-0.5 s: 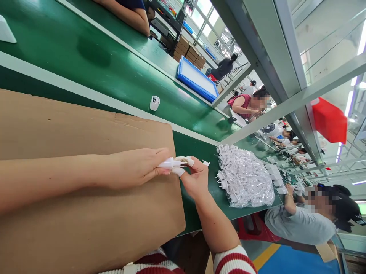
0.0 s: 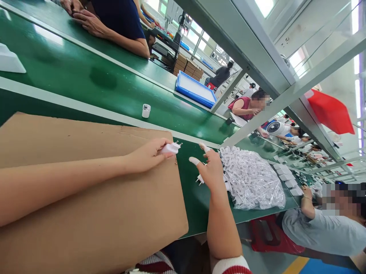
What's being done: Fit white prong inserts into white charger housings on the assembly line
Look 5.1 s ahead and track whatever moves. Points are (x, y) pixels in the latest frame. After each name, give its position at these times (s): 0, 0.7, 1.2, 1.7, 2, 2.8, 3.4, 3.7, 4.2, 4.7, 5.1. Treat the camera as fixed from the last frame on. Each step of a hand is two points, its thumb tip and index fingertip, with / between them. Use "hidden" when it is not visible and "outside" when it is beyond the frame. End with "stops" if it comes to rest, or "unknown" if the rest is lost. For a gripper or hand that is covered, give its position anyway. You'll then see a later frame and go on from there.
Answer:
white charger housing: (169, 149) (100, 95) stops
white charger housing: (146, 111) (144, 109) (143, 108) (166, 157) (160, 157) (159, 159) (145, 110) (61, 84) stops
white charger housing: hidden (216, 136) (216, 136) (216, 136) (216, 136) (216, 136) (216, 136) (216, 136) (185, 132) (173, 160) (172, 162)
white prong insert: (176, 147) (98, 87) stops
white prong insert: hidden (208, 154) (197, 161) (181, 167) (167, 156) (167, 157) (146, 104) (58, 73) stops
white prong insert: (201, 180) (201, 180) (201, 180) (201, 180) (201, 180) (201, 180) (200, 164) (197, 152) (202, 154) (176, 160) (173, 159)
left hand: (176, 151)/(174, 147) (154, 109)/(145, 92) (156, 115)/(142, 109) (173, 164)/(170, 158) (173, 163)/(164, 164) (173, 165)/(165, 165) (159, 111)/(142, 103) (180, 123)/(181, 106) (187, 138)/(185, 134) (175, 167)/(168, 168) (173, 166)/(165, 169)
right hand: (190, 159)/(197, 145) (200, 148)/(202, 146) (191, 154)/(191, 148) (181, 167)/(180, 165) (179, 160)/(171, 153) (175, 158)/(172, 149) (197, 166)/(196, 158) (194, 147)/(195, 150) (199, 150)/(202, 147) (182, 162)/(176, 157) (181, 161)/(171, 156)

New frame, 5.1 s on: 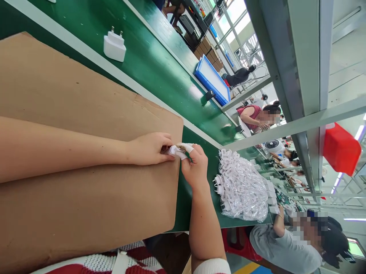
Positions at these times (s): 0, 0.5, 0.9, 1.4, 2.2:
white charger housing: (172, 151) (172, 150) (173, 151) (175, 120) (150, 72)
white prong insert: (178, 150) (178, 150) (179, 151) (178, 114) (154, 64)
left hand: (176, 157)/(165, 156) (175, 158)/(166, 157) (175, 158)/(165, 157) (174, 126)/(173, 121) (155, 97)/(134, 64)
right hand: (185, 154)/(175, 145) (185, 154)/(175, 147) (185, 155)/(176, 144) (179, 149)/(198, 139) (181, 148)/(186, 140)

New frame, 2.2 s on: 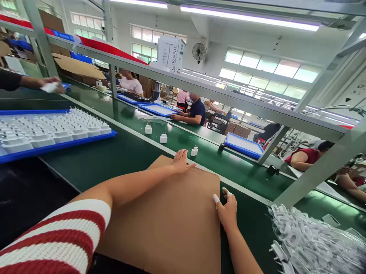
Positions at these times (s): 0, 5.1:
clear plastic bag of white prong inserts: (317, 244) (342, 256)
left hand: (197, 162)/(188, 152) (207, 223)/(213, 215)
right hand: (216, 194)/(222, 189) outside

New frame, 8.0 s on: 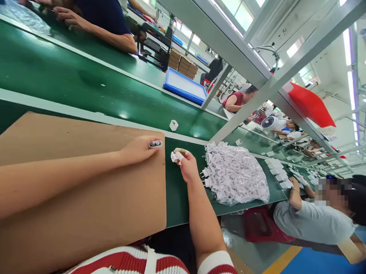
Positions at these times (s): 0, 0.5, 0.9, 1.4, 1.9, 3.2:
white charger housing: (156, 144) (135, 162) (118, 161) (120, 161) (128, 164) (72, 95)
white charger housing: (174, 125) (174, 125) (174, 125) (174, 125) (174, 125) (140, 158)
white prong insert: (176, 157) (161, 158) (147, 159) (147, 159) (152, 159) (70, 86)
left hand: (159, 146)/(162, 142) (152, 167)/(148, 164) (150, 165)/(143, 167) (150, 166)/(144, 168) (152, 167)/(149, 166) (148, 157)/(149, 157)
right hand: (175, 153)/(175, 150) (163, 160)/(160, 155) (160, 163)/(151, 164) (160, 162)/(152, 164) (158, 163)/(152, 163) (168, 163)/(170, 162)

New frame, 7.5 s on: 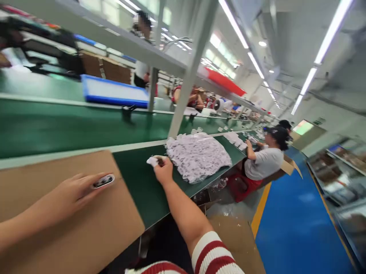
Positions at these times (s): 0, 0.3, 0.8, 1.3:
white charger housing: (104, 182) (95, 190) (86, 193) (85, 192)
white prong insert: (153, 161) (136, 171) (92, 187) (92, 186)
left hand: (105, 188)/(111, 182) (99, 193)/(99, 181) (92, 195)/(95, 195) (91, 194)/(87, 201)
right hand: (150, 161)/(151, 158) (132, 170)/(137, 166) (96, 185)/(89, 183) (97, 186)/(87, 186)

